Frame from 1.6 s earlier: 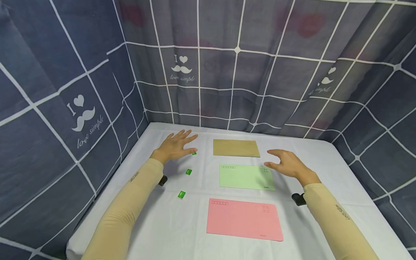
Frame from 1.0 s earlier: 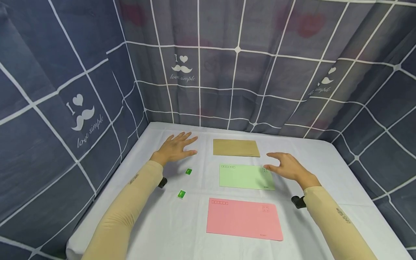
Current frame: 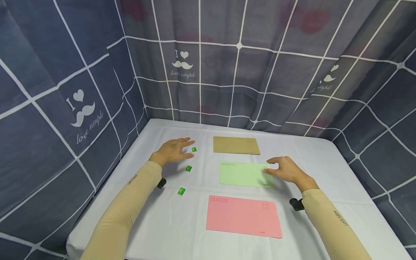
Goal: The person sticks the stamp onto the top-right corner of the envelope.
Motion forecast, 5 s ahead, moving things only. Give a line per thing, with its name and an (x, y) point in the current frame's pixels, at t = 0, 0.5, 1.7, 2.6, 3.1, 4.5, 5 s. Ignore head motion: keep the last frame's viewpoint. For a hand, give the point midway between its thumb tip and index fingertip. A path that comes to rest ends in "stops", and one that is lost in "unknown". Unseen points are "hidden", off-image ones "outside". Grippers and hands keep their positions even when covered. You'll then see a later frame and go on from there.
left hand: (192, 149) (190, 153) (188, 157) (186, 166) stops
right hand: (266, 168) (265, 170) (268, 176) (268, 183) stops

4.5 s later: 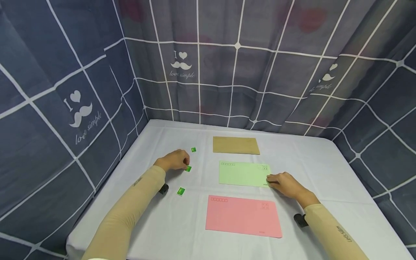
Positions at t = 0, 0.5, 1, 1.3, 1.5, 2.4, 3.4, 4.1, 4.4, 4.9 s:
green postage stamp: (188, 168) (188, 168) (189, 169) (189, 169) (191, 169) (203, 166) (222, 165) (235, 164) (240, 166) (247, 167)
left hand: (184, 170) (185, 169) (185, 169) (185, 169) (185, 168) (197, 164) (217, 163) (229, 164) (234, 165) (242, 166)

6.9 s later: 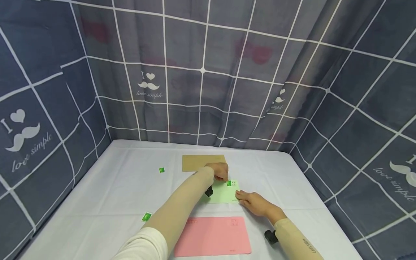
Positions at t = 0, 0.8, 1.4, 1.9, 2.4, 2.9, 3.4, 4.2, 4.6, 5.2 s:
left hand: (223, 181) (224, 181) (225, 182) (223, 183) (226, 180) (221, 176) (218, 174) (213, 172) (210, 171) (201, 172)

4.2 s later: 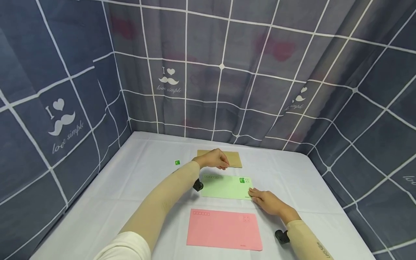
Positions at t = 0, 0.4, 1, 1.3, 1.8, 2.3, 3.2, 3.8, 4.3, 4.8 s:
left hand: (227, 168) (225, 166) (216, 167) (211, 169) (203, 173) (198, 175) (188, 185) (180, 192) (171, 196) (162, 199)
right hand: (250, 197) (250, 197) (250, 195) (250, 196) (254, 196) (255, 199) (255, 210) (253, 219) unknown

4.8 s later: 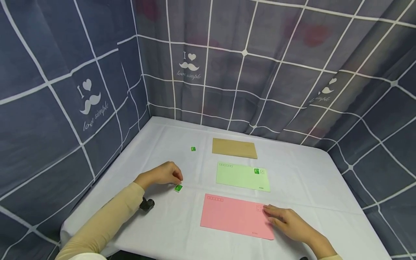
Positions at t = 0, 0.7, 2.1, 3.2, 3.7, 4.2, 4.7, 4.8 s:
green postage stamp: (178, 188) (178, 188) (180, 187) (184, 188) (188, 185) (195, 185) (200, 186) (202, 186)
left hand: (179, 184) (176, 188) (176, 187) (179, 188) (184, 185) (191, 185) (197, 186) (198, 185)

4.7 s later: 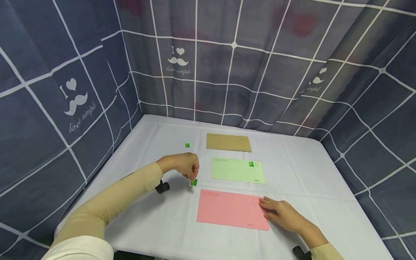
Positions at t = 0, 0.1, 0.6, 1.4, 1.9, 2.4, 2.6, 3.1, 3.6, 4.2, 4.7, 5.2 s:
green postage stamp: (194, 183) (195, 183) (206, 184) (219, 186) (228, 188) (232, 191) (236, 193) (242, 195) (244, 194) (248, 199) stops
left hand: (191, 182) (192, 182) (203, 184) (217, 185) (226, 188) (231, 190) (234, 191) (240, 193) (243, 193) (246, 197) stops

